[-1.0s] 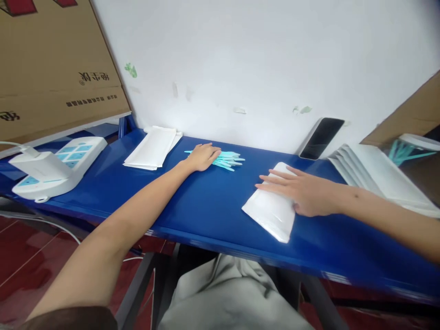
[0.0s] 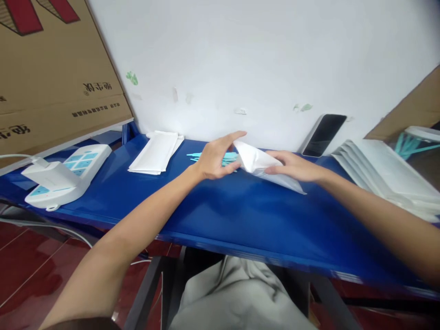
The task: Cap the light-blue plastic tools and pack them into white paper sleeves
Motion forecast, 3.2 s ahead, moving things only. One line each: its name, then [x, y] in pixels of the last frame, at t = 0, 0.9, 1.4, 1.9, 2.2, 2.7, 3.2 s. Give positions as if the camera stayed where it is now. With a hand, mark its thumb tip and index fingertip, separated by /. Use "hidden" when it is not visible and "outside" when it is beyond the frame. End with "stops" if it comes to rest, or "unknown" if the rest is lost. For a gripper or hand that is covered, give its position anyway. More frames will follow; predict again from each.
white paper sleeve: [265, 165] [257, 156] [233, 145] [234, 140] [251, 138] [244, 137] [239, 137]
left hand: [241, 162]/[242, 135] [228, 142]/[217, 150] [202, 148]/[203, 150] [199, 137]/[207, 148] [202, 146]/[208, 148] [202, 149]/[206, 153] [199, 145]/[205, 153]
right hand: [262, 170]/[256, 165] [275, 177]/[274, 164] [252, 149]/[256, 144] [254, 141]/[255, 136] [269, 140]/[273, 134] [262, 138]/[266, 136] [254, 132]/[260, 135]

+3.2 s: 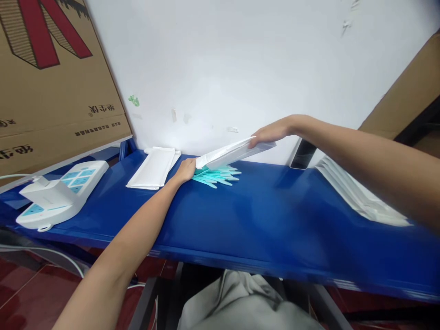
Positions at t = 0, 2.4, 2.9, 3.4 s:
white paper sleeve: [234, 153] [251, 160] [243, 149] [233, 137]
left hand: [196, 160]/[202, 168] [211, 172]/[214, 165] [214, 173]/[212, 164] [212, 164]/[210, 155]
right hand: [247, 149]/[252, 151] [267, 154]/[266, 153] unknown

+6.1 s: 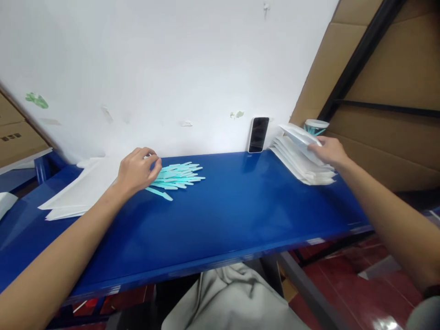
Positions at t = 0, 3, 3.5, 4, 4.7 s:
white paper sleeve: [306, 140] [163, 161] [178, 154] [188, 143] [186, 154]
right hand: [307, 145]/[306, 143] [196, 157]/[195, 149] [197, 144]/[202, 138] [197, 119]/[204, 117] [207, 145]/[210, 141]

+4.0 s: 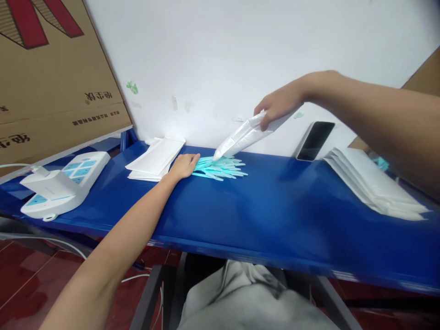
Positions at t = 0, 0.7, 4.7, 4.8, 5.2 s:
white paper sleeve: [249, 134] [248, 145] [150, 156] stops
white paper sleeve: [378, 179] [378, 179] [366, 165] [355, 171] [305, 201]
left hand: [201, 155]/[198, 166] [200, 154]/[198, 165] [205, 139]/[203, 145] [219, 144]/[218, 144] [229, 173]/[228, 172]
right hand: [253, 113]/[260, 111] [259, 140]/[261, 137] [376, 165]/[374, 157] unknown

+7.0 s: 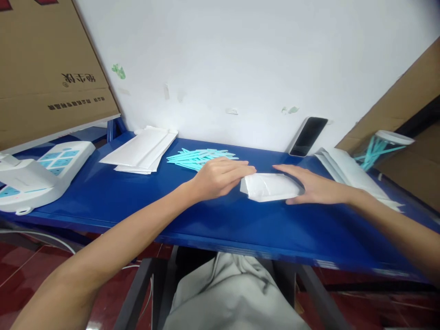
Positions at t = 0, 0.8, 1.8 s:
white paper sleeve: [271, 187] [222, 145] [243, 134]
left hand: [240, 176]/[257, 175] [177, 131]/[190, 143] [191, 148]/[195, 154]
right hand: [285, 201]/[272, 168] [240, 148]/[239, 136] [245, 130]/[247, 126]

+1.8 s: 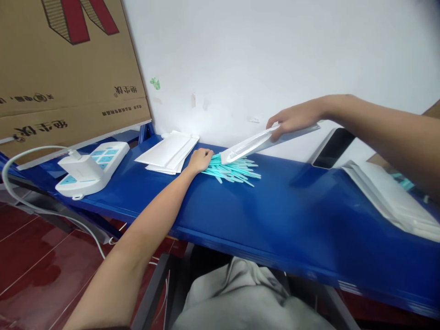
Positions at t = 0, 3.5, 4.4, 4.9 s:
white paper sleeve: [265, 141] [267, 130] [192, 142] [171, 146]
white paper sleeve: [397, 188] [397, 188] [397, 188] [409, 189]
left hand: [211, 152]/[214, 158] [254, 151]/[252, 150] unknown
right hand: [268, 138]/[269, 134] [276, 146]/[267, 175] [364, 186]/[391, 180] [378, 186]/[390, 177]

